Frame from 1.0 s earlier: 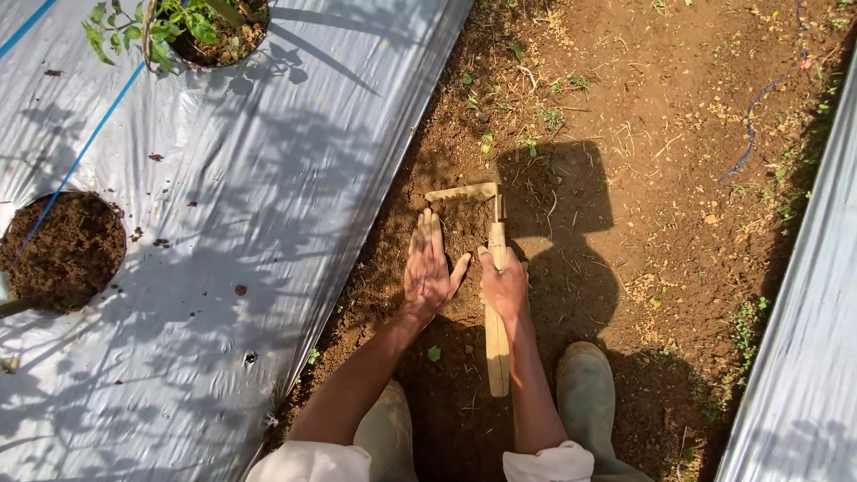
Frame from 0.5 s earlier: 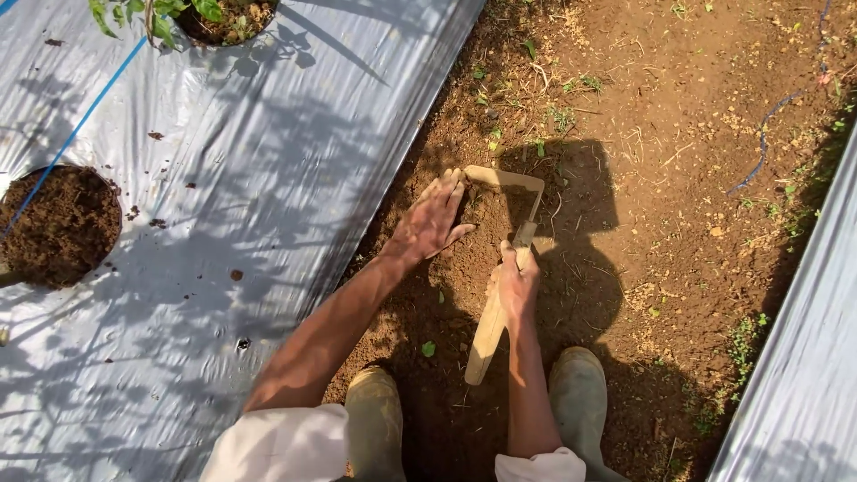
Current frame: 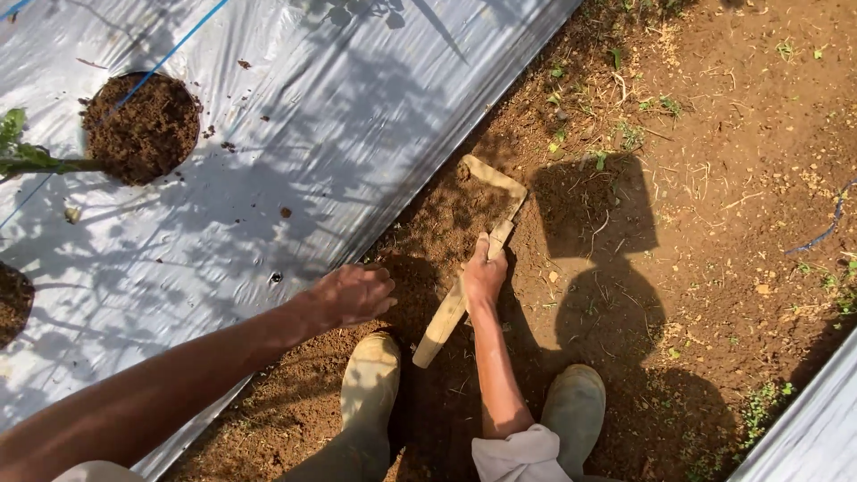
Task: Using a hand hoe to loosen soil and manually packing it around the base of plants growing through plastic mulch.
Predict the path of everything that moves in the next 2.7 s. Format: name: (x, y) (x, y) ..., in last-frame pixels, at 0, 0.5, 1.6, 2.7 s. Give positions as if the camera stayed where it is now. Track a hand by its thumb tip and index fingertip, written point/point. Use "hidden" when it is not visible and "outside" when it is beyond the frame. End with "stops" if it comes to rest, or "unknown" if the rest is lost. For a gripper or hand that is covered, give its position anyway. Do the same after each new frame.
hand hoe with wooden handle: (493, 245) (499, 259) (576, 256) (539, 262)
left hand: (376, 250)/(388, 257) (436, 252)/(423, 221) (543, 262)/(514, 207) (492, 226)/(503, 199)
right hand: (486, 239)/(502, 252) (486, 260)/(507, 268) (571, 250)/(581, 265) (532, 257)/(542, 274)

